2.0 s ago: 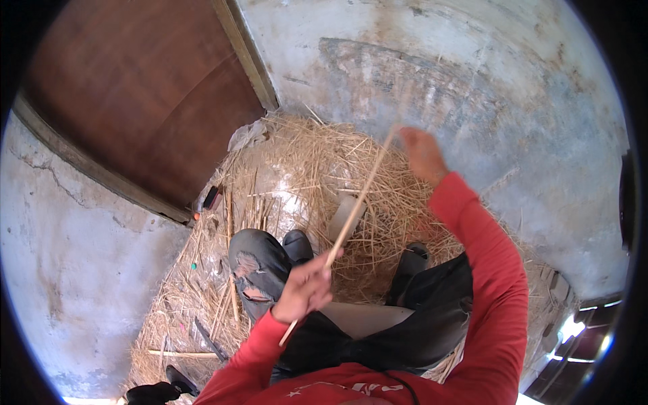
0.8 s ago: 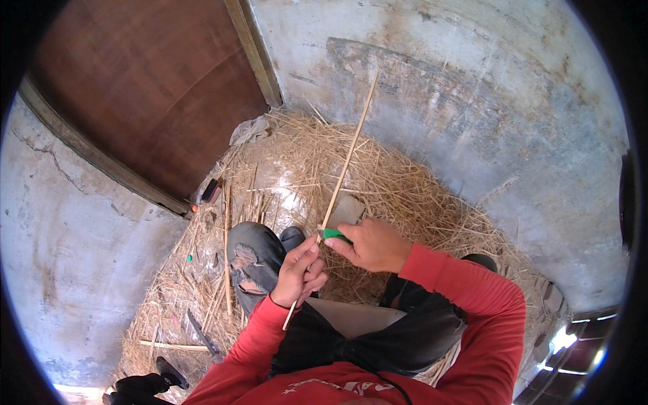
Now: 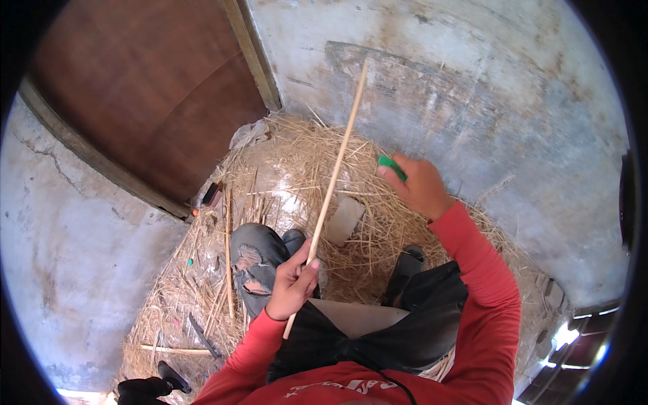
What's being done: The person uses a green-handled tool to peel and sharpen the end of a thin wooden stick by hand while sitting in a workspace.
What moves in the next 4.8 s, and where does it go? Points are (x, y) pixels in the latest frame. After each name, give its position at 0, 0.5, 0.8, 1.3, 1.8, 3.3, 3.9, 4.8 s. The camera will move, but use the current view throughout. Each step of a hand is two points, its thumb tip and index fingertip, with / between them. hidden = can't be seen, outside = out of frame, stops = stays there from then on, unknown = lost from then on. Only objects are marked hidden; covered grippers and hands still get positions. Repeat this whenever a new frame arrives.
thin wooden stick: (328, 198) (340, 200) (344, 207) (349, 229) (319, 215) (336, 204) (325, 160) (349, 191)
green-handled knife: (391, 166) (350, 215) (358, 198) (396, 147) (446, 128) (362, 190) (366, 207) (358, 200)
left hand: (317, 265)/(315, 237) (332, 252)/(334, 226) (330, 261)/(335, 237) (323, 292)/(327, 266) (295, 289)/(302, 265) (332, 250)/(335, 225) (326, 234)/(325, 208) (331, 241)/(343, 224)
right hand: (385, 169)/(392, 171) (351, 213)/(367, 216) (359, 203)/(368, 205) (393, 152)/(402, 166) (442, 132)/(442, 139) (373, 181)/(378, 182) (354, 217)/(355, 211) (361, 200)/(374, 207)

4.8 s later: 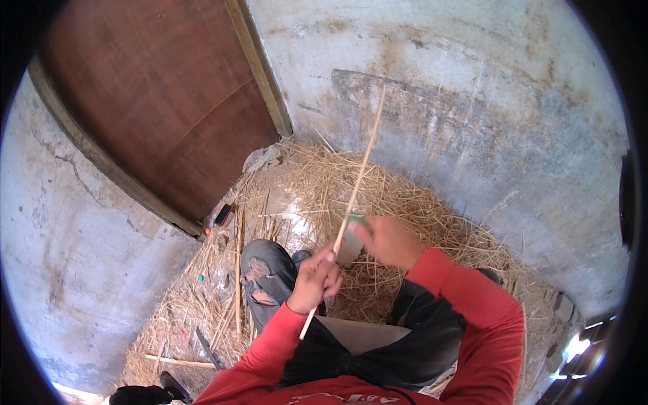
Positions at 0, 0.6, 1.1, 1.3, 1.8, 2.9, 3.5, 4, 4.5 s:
thin wooden stick: (348, 211) (331, 221) (325, 181) (330, 184) (336, 205) (351, 242) (315, 246) (321, 219) (327, 212)
green-handled knife: (357, 219) (437, 147) (355, 234) (360, 228) (348, 234) (387, 185) (406, 169) (383, 221) (360, 231)
left hand: (331, 257)/(343, 242) (307, 304)/(311, 282) (323, 247)/(327, 225) (328, 247)/(330, 225) (327, 252)/(332, 230) (323, 296)/(333, 275) (291, 311)/(300, 291) (303, 280)/(312, 257) (309, 268)/(319, 246)
right hand: (359, 219)/(373, 226) (428, 151)/(422, 164) (339, 246)/(338, 242) (345, 238)/(344, 237) (344, 236)/(356, 235) (384, 187)/(390, 199) (399, 172)/(411, 181) (384, 229)/(386, 217) (355, 238)/(358, 233)

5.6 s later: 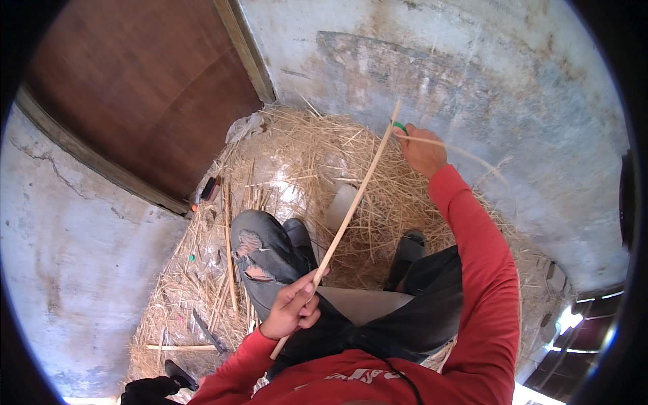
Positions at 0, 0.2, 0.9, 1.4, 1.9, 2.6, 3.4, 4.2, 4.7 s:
thin wooden stick: (344, 226) (336, 235) (293, 193) (322, 196) (342, 231) (295, 179) (358, 239) (324, 180) (338, 174)
green-handled knife: (399, 127) (404, 121) (342, 212) (332, 215) (402, 128) (338, 192) (440, 113) (349, 181) (349, 179)
left hand: (309, 284)/(325, 269) (297, 297)/(315, 284) (287, 241)/(296, 222) (314, 235)/(321, 215) (308, 298)/(317, 277) (289, 233)/(296, 212) (301, 319)/(311, 296) (308, 244)/(325, 224) (327, 250)/(332, 226)
right hand: (395, 129)/(409, 140) (403, 125)/(415, 135) (340, 218)/(354, 217) (328, 221)/(346, 221) (400, 129)/(409, 139) (333, 199)/(344, 198) (432, 112)/(433, 125) (330, 193)/(329, 194) (329, 192)/(332, 200)

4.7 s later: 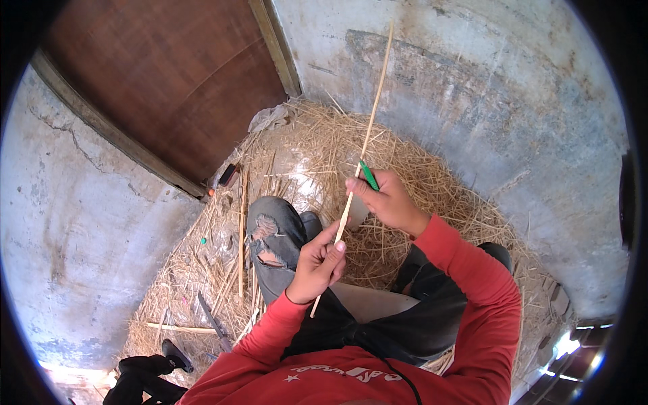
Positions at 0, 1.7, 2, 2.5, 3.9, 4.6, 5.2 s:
thin wooden stick: (358, 169) (364, 199) (337, 179) (355, 229) (346, 225) (358, 171) (345, 180)
green-handled knife: (369, 175) (403, 138) (333, 225) (425, 131) (369, 207) (371, 168) (374, 148)
left hand: (340, 242)/(348, 220) (326, 283)/(328, 261) (326, 241)/(325, 219) (312, 305)/(315, 288) (334, 237)/(341, 220) (358, 175)/(365, 164) (349, 177)/(357, 165)
right hand: (348, 185)/(350, 194) (402, 138)/(408, 159) (331, 233)/(348, 233) (424, 129)/(428, 144) (376, 205)/(366, 197) (367, 172)/(377, 176) (367, 153)/(383, 151)

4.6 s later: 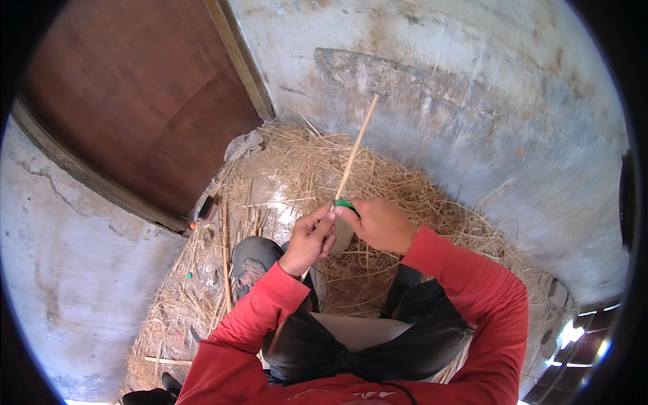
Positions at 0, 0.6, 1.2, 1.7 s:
thin wooden stick: (332, 210) (319, 220) (314, 230) (336, 236)
green-handled knife: (345, 206) (348, 181) (406, 155) (378, 182)
left hand: (332, 214)/(339, 200) (322, 217)/(331, 202) (313, 230)/(325, 214) (334, 241)/(346, 225)
right hand: (341, 212)/(353, 212) (341, 189)/(358, 182) (387, 163)/(394, 148) (355, 203)/(365, 187)

